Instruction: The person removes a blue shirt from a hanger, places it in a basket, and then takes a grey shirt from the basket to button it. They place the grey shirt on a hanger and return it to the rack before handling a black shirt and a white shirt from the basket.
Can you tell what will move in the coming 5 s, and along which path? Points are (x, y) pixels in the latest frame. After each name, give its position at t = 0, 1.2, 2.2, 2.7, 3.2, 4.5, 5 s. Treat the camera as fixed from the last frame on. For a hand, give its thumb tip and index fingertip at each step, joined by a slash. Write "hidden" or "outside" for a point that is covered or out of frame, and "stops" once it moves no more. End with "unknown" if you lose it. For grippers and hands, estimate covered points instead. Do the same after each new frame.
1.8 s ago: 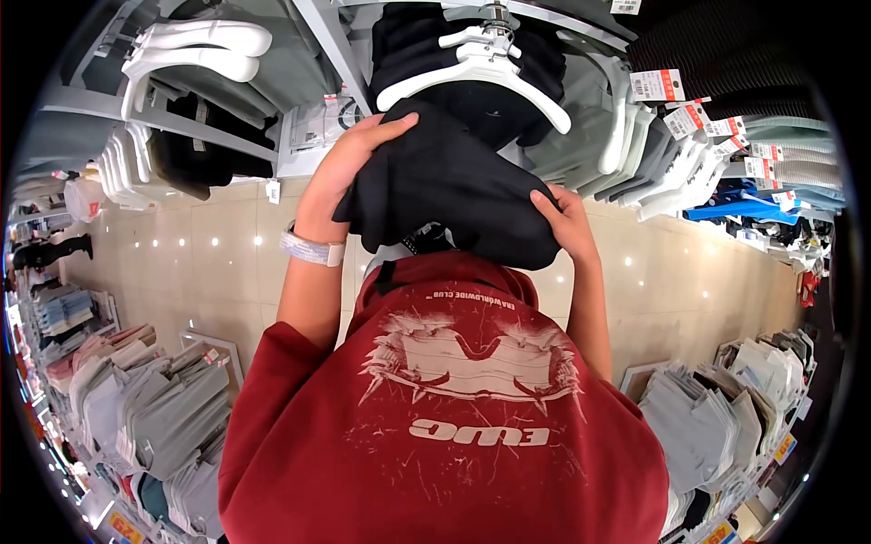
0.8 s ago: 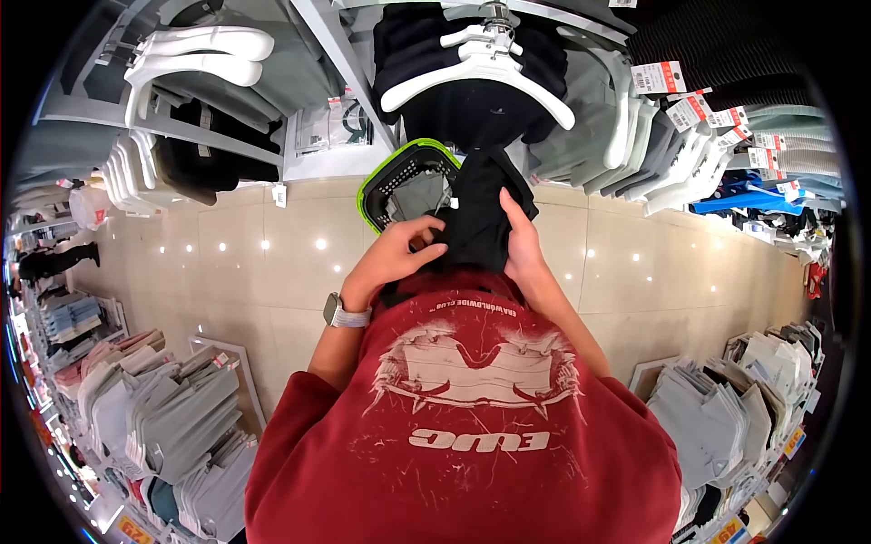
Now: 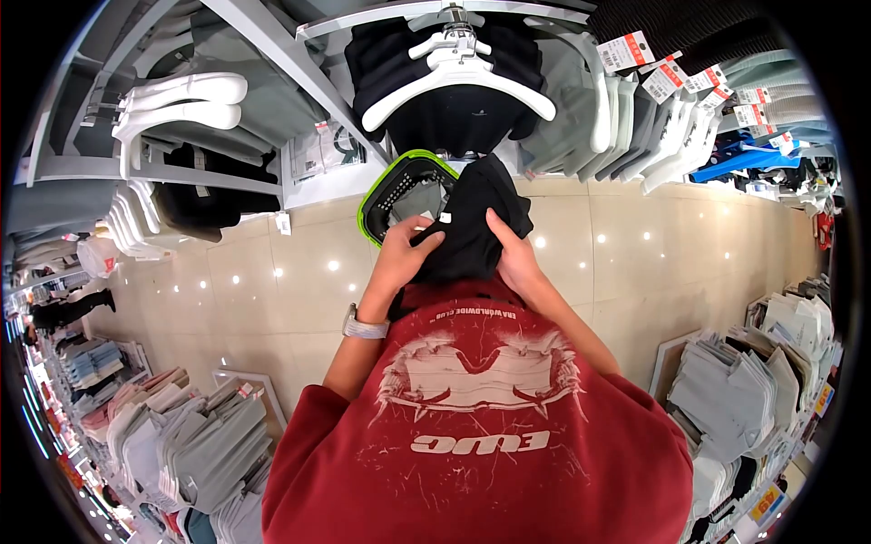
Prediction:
black T-shirt: (474, 220) (467, 251) (461, 230) (444, 226) (436, 214) (355, 246) (326, 279)
white plastic hanger: (459, 76) (459, 76) (459, 76) (459, 76) (459, 76) (532, 152) (489, 174)
left hand: (443, 236)/(438, 223) (473, 280)/(478, 270) (451, 225)/(463, 214) (431, 228)/(444, 213) (344, 222)/(345, 206) (341, 222)/(339, 219) (430, 185)/(414, 199)
right hand: (490, 214)/(480, 200) (490, 209)/(488, 210) (498, 220)/(502, 225) (499, 205)/(488, 193) (530, 179)/(534, 176) (536, 163)/(533, 144) (499, 192)/(497, 168)

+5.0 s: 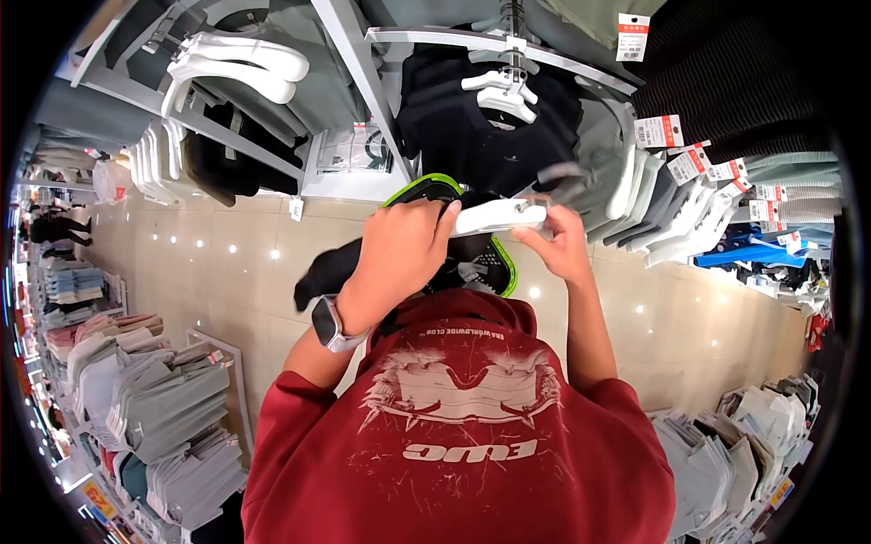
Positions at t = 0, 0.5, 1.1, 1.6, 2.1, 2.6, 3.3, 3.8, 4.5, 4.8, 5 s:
black T-shirt: (340, 269) (333, 287) (464, 254) (382, 276) (455, 257) (498, 187) (515, 159) (486, 151) (480, 158) stops
white plastic hanger: (506, 215) (491, 251) (457, 271) (385, 237) (434, 228) (540, 138) (536, 128) (497, 119) stops
left hand: (457, 212)/(439, 220) (485, 271)/(483, 236) (449, 294)/(455, 249) (374, 254)/(367, 225) (434, 248)/(428, 213) (443, 154)/(441, 124) (463, 136)/(465, 113) (436, 135)/(432, 115) (376, 175)/(373, 175) (380, 242)/(382, 244) (419, 297)/(421, 298)
right hand: (513, 234)/(517, 212) (503, 261)/(502, 242) (490, 255)/(494, 247) (536, 272)/(537, 261) (515, 265)/(511, 226) (578, 176)/(591, 159) (572, 157)/(581, 143) (535, 140)/(543, 129) (569, 193)/(572, 197) (548, 262)/(543, 261) (495, 311)/(492, 312)

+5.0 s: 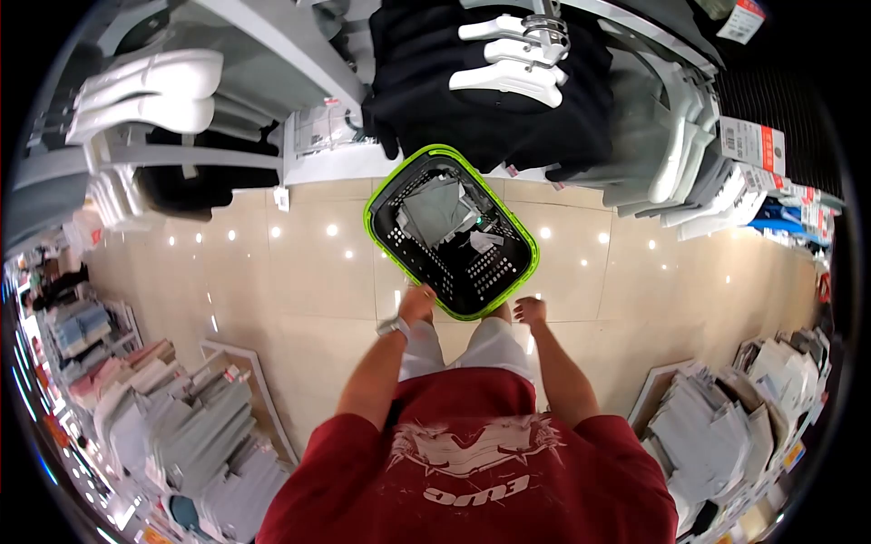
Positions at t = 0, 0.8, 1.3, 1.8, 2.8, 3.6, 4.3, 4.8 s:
grey T-shirt: (437, 211) (437, 211) (430, 204) (474, 286) (391, 538) outside (369, 520) outside
left hand: (433, 299)/(435, 298) (434, 250)/(430, 241) (445, 236)/(439, 232) (496, 353)/(508, 337) (373, 413)/(379, 398) (340, 419)/(346, 404) (220, 385)/(228, 362) (337, 502)/(353, 500)
right hand: (519, 300)/(515, 301) (455, 273)/(454, 275) (465, 278)/(462, 280) (510, 260)/(483, 261) (476, 337)/(463, 303) (505, 356)/(477, 336) (548, 361)/(516, 332) (366, 518)/(349, 479)

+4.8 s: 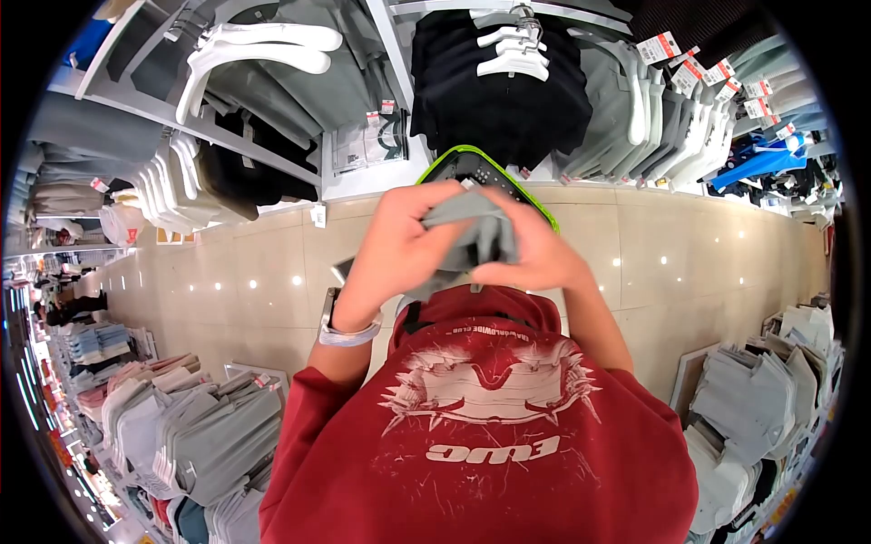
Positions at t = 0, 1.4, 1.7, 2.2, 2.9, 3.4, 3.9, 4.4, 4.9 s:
grey T-shirt: (470, 238) (453, 269) (447, 264) (449, 247) (468, 194) (427, 256) (479, 274) (446, 253) (441, 232)
left hand: (454, 222)/(469, 215) (388, 257)/(423, 237) (374, 245)/(407, 234) (408, 235)/(429, 228) (380, 181)/(361, 187) (528, 300)/(526, 297) (480, 287)/(467, 291) (446, 234)/(437, 249) (442, 208)/(452, 217)
right hand: (475, 271)/(464, 199) (491, 284)/(463, 283) (492, 287)/(470, 279) (454, 277)/(464, 275) (543, 125)/(544, 153) (476, 221)/(458, 249) (526, 213)/(504, 219) (565, 214)/(550, 188) (535, 246)/(532, 210)

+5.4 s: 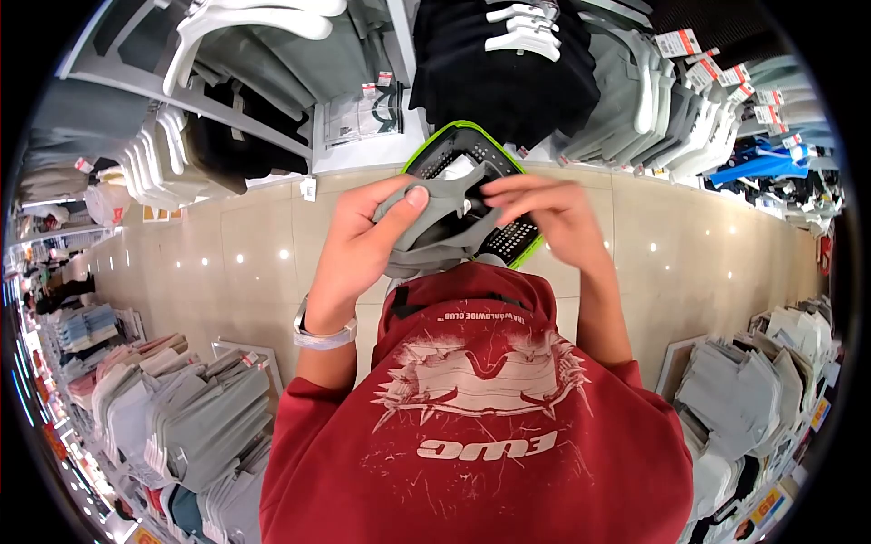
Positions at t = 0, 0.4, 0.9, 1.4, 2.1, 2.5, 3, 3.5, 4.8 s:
grey T-shirt: (438, 224) (384, 211) (301, 160) (286, 166) (219, 131) (210, 110) (191, 104) (180, 125) (133, 149)
white plastic hanger: hidden hidden hidden hidden outside outside outside outside (215, 99)
left hand: (421, 187)/(438, 198) (329, 183)/(329, 191) (243, 147)/(241, 148) (231, 189)/(229, 206) (231, 133)/(230, 146) (215, 117)/(215, 133) (194, 110)/(195, 124) (174, 116)/(175, 131) (166, 106)/(167, 119)
right hand: (532, 216)/(505, 215) (481, 151)/(456, 140) (410, 83)/(414, 89) (353, 119)/(350, 127) outside outside outside (319, 2)/outside (214, 113)/(223, 96)

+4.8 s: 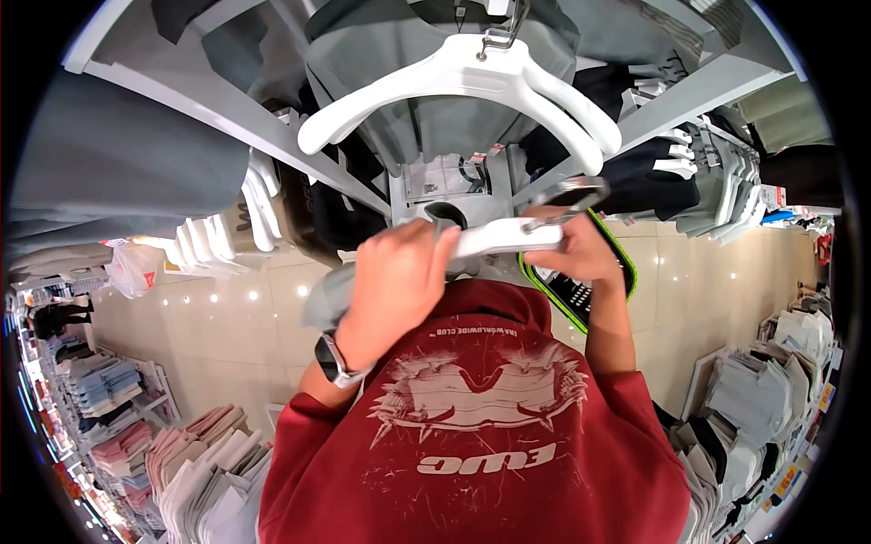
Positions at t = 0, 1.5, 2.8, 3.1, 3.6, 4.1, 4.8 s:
grey T-shirt: (340, 292) (384, 279) (539, 222) (642, 221) (658, 190) (538, 86) (464, 138)
white plastic hanger: (517, 234) (363, 245) (622, 207) (700, 188) (694, 134) (531, 18) (462, 20)
pair of white hangers: (483, 68) (483, 68) (483, 68) (480, 60) (458, 78) (474, 98) (457, 82)
left hand: (449, 233)/(430, 249) (343, 270)/(331, 245) (451, 180)/(443, 151) (460, 97)/(433, 34) (406, 94)/(416, 68) (422, 117)/(430, 92) (429, 136)/(403, 81)
right hand: (528, 260)/(525, 231) (539, 248)/(534, 235) (630, 253)/(642, 232) (692, 254)/(701, 237) (692, 201)/(698, 190) (574, 83)/(578, 50) (552, 92)/(547, 64)

